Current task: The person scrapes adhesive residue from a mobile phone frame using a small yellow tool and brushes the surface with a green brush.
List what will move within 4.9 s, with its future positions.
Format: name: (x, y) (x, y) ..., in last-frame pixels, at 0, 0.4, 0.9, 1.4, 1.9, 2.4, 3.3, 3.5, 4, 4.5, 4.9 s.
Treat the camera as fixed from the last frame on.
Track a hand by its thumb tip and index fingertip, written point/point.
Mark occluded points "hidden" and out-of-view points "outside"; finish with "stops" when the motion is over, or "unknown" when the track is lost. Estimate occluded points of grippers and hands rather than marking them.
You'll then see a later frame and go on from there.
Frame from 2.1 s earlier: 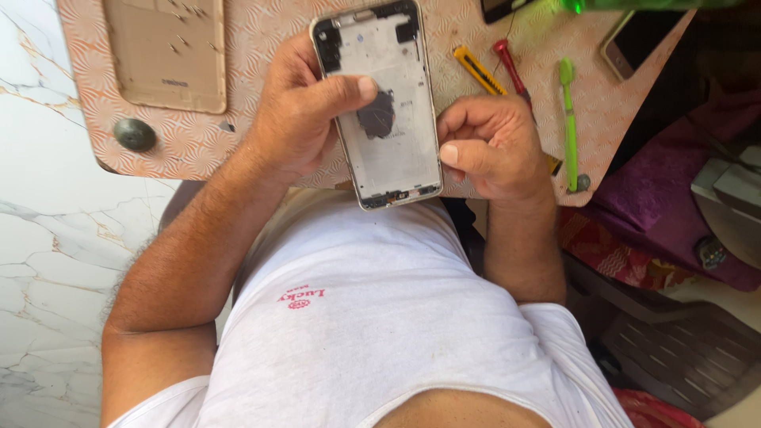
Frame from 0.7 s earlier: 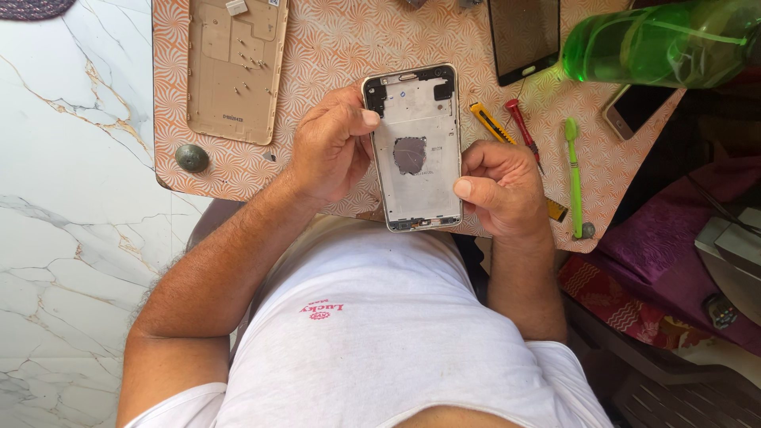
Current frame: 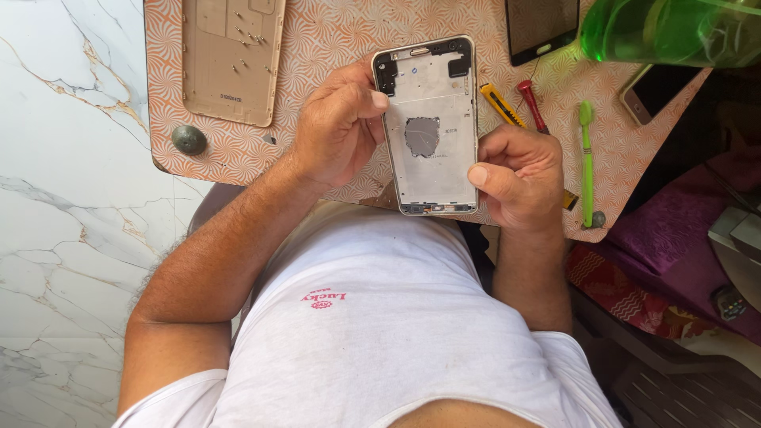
silver phone frame: (426, 126) (431, 121) (432, 123) (431, 121) (431, 121) (431, 121) (432, 121) (432, 122) (408, 107) (372, 79) (363, 76)
flat yellow hacksaw blade piece: (566, 199) (566, 199) (566, 199) (566, 199) (566, 199) (566, 199) (566, 199) (566, 199) (566, 199) (544, 180) (541, 182)
left hand: (377, 97)/(410, 81) (379, 106)/(406, 83) (381, 107)/(410, 84) (381, 105)/(409, 83) (382, 106)/(413, 81) (383, 107)/(413, 81) (383, 107)/(415, 83) (383, 108)/(415, 84) (406, 111)/(433, 86) (324, 66)/(392, 63) (315, 73)/(382, 58)
right hand: (478, 171)/(483, 166) (484, 166)/(490, 163) (487, 164)/(485, 156) (487, 160)/(486, 155) (486, 159)/(485, 154) (485, 158)/(484, 153) (484, 159)/(481, 151) (483, 158)/(482, 152) (458, 150)/(454, 150) (531, 186)/(544, 174) (541, 187)/(548, 169)

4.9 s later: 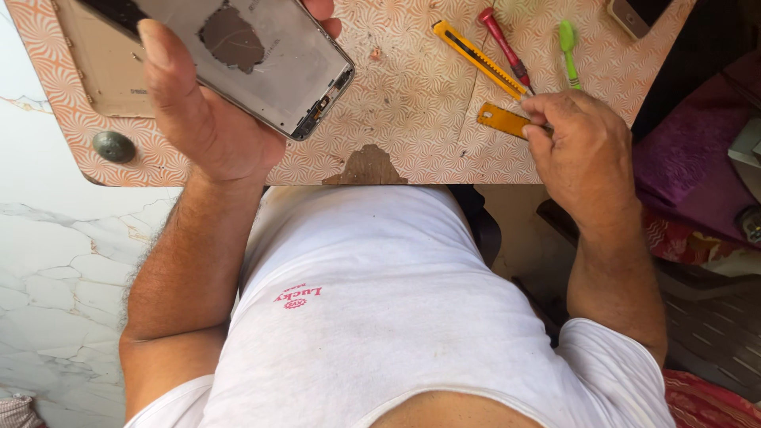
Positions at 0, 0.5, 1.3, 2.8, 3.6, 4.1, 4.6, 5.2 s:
silver phone frame: (235, 38) (245, 37) (255, 39) (267, 58) (133, 83) (154, 99) (130, 79) (173, 108)
flat yellow hacksaw blade piece: (518, 125) (519, 140) (248, 88) (373, 83) (453, 119) (538, 127) (527, 133) (457, 149)
left hand: (156, 49)/(262, 9) (130, 17)/outside (177, 10)/outside (234, 23)/outside (63, 53)/(88, 49) (114, 63)/(123, 63) (127, 65)/(122, 67) (158, 64)/(136, 66)
right hand: (526, 129)/(529, 106) (515, 139)/(532, 124) (313, 138)/(281, 82) (368, 106)/(377, 60) (440, 133)/(463, 88) (517, 133)/(542, 105) (515, 145)/(534, 121) (457, 161)/(471, 139)

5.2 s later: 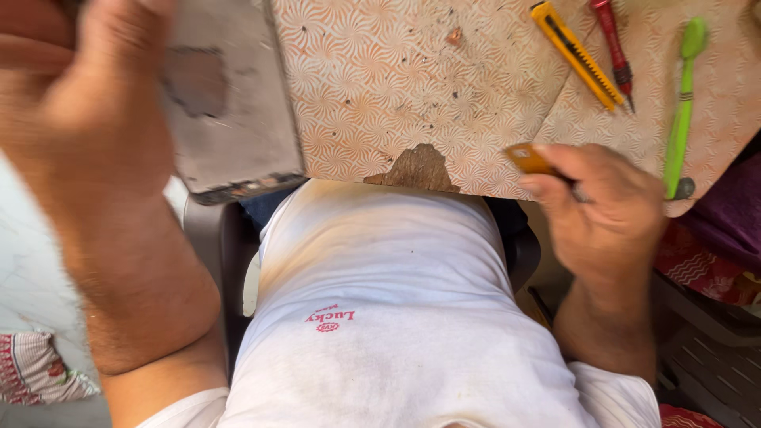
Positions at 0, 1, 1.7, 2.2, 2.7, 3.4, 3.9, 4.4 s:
silver phone frame: (202, 74) (358, 72) (357, 67) (354, 66) (350, 66) (358, 67) (363, 72) (353, 73)
flat yellow hacksaw blade piece: (541, 166) (385, 115) (401, 120) (377, 114) (382, 99) (412, 62) (400, 67) (393, 70)
left hand: (189, 14)/(160, 14) (339, 89)/(300, 28) (350, 131)/(310, 73) (346, 132)/(309, 81) (341, 127)/(307, 79) (351, 127)/(313, 94) (364, 134)/(318, 102) (364, 132)/(314, 95)
right hand: (528, 174)/(551, 150) (402, 158)/(379, 117) (395, 152)/(368, 109) (384, 158)/(363, 109) (396, 146)/(369, 100) (388, 83)/(407, 42) (387, 73)/(423, 49) (387, 70)/(421, 57)

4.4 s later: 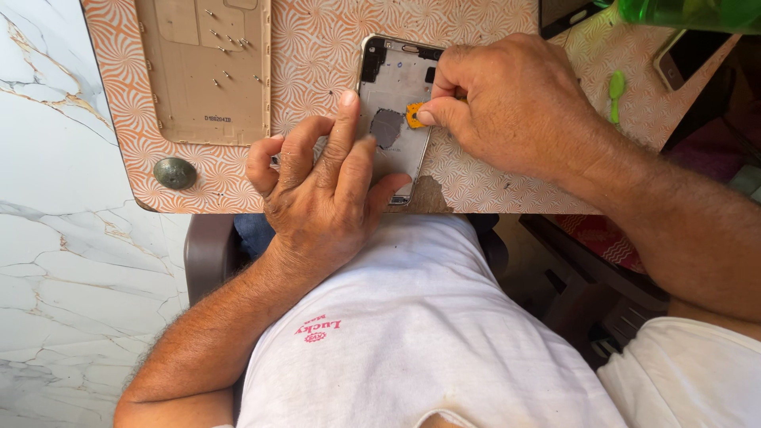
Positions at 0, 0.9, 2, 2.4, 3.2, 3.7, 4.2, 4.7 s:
silver phone frame: (394, 121) (399, 120) (403, 119) (407, 121) (399, 131) (411, 129) (416, 149) (395, 146)
flat yellow hacksaw blade piece: (419, 115) (378, 150) (398, 135) (452, 163) (530, 204) (559, 207) stops
yellow utility knife: (548, 102) (548, 102) (548, 102) (548, 102) (548, 102) (535, 100) (541, 220) (466, 199)
left hand: (402, 170)/(360, 141) (402, 169)/(337, 107) (404, 172)/(348, 110) (405, 169)/(349, 109) (410, 166)/(353, 86) (409, 140)/(384, 96) (402, 151)/(408, 107) (363, 122)/(410, 70)
right hand: (420, 117)/(448, 106) (391, 150)/(421, 136) (406, 135)/(434, 130) (406, 137)/(431, 141) (495, 187)/(504, 179) (546, 132)/(556, 108) (549, 207)/(548, 194) (459, 207)/(462, 181)

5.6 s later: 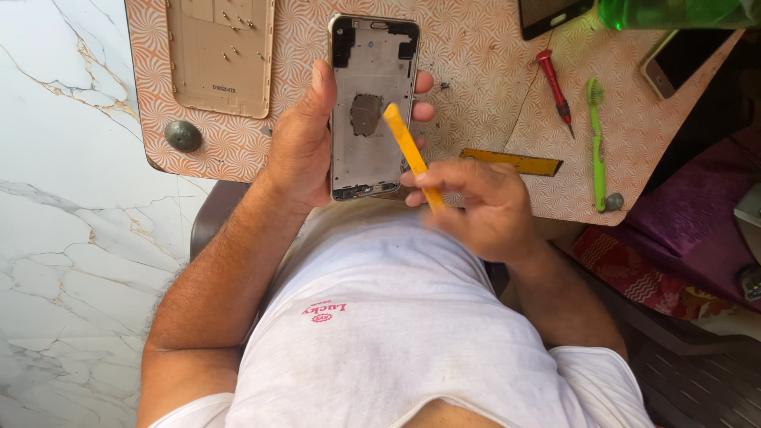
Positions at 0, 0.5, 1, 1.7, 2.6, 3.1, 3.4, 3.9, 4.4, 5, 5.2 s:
silver phone frame: (371, 108) (368, 104) (376, 108) (375, 106) (381, 98) (377, 102) (374, 110) (375, 110) (374, 109) (384, 116) (386, 118)
yellow utility knife: (416, 160) (440, 156) (431, 155) (436, 143) (502, 85) (504, 99) (504, 99) (504, 99) (507, 105) (444, 110) (442, 109)
left hand: (310, 69)/(400, 52) (307, 62)/(399, 48) (317, 72)/(402, 59) (319, 80)/(392, 60) (327, 64)/(398, 49) (326, 68)/(399, 52) (325, 78)/(402, 51) (327, 75)/(402, 48) (295, 58)/(406, 51) (329, 78)/(418, 75) (338, 85)/(418, 78)
right hand: (422, 215)/(421, 166) (436, 165)/(428, 149) (436, 159)/(434, 155) (446, 147)/(441, 155) (504, 90)/(516, 78) (552, 91)/(570, 68) (553, 74)/(568, 31) (531, 99)/(545, 66) (504, 114)/(507, 101) (439, 114)/(448, 108) (431, 112)/(447, 102)

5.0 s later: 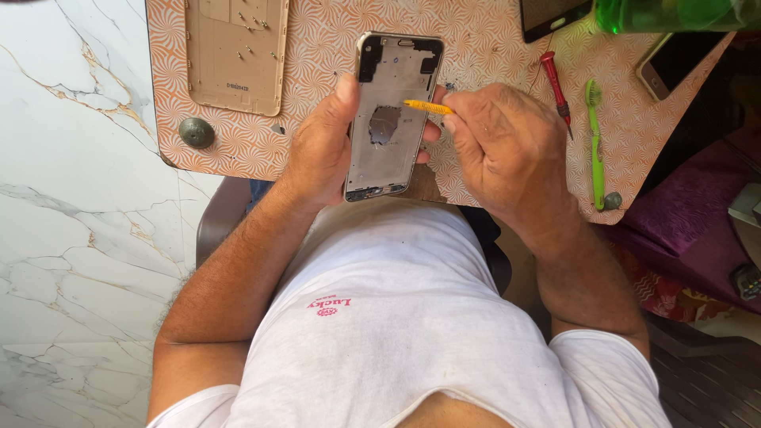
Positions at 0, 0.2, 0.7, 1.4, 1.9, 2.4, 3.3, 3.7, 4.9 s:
silver phone frame: (391, 117) (393, 118) (396, 123) (400, 124) (405, 118) (392, 111) (382, 112) (377, 115) (359, 103)
flat yellow hacksaw blade piece: (523, 156) (523, 156) (523, 156) (523, 156) (523, 156) (491, 167) (397, 146) (392, 152) (376, 141)
yellow utility knife: (448, 112) (447, 110) (446, 111) (450, 128) (528, 91) (537, 94) stops
left hand: (340, 78)/(423, 77) (348, 84)/(424, 81) (361, 92)/(426, 102) (367, 93)/(428, 105) (379, 86)/(429, 73) (348, 71)/(417, 67) (345, 89)/(386, 46) (322, 89)/(374, 41) (307, 83)/(365, 37)
right hand: (444, 115)/(453, 109) (436, 113)/(452, 104) (440, 117)/(464, 110) (449, 128)/(468, 125) (523, 119)/(536, 103) (488, 171)/(498, 160) (404, 150)/(415, 167) (397, 155)/(406, 182) (390, 149)/(396, 171)

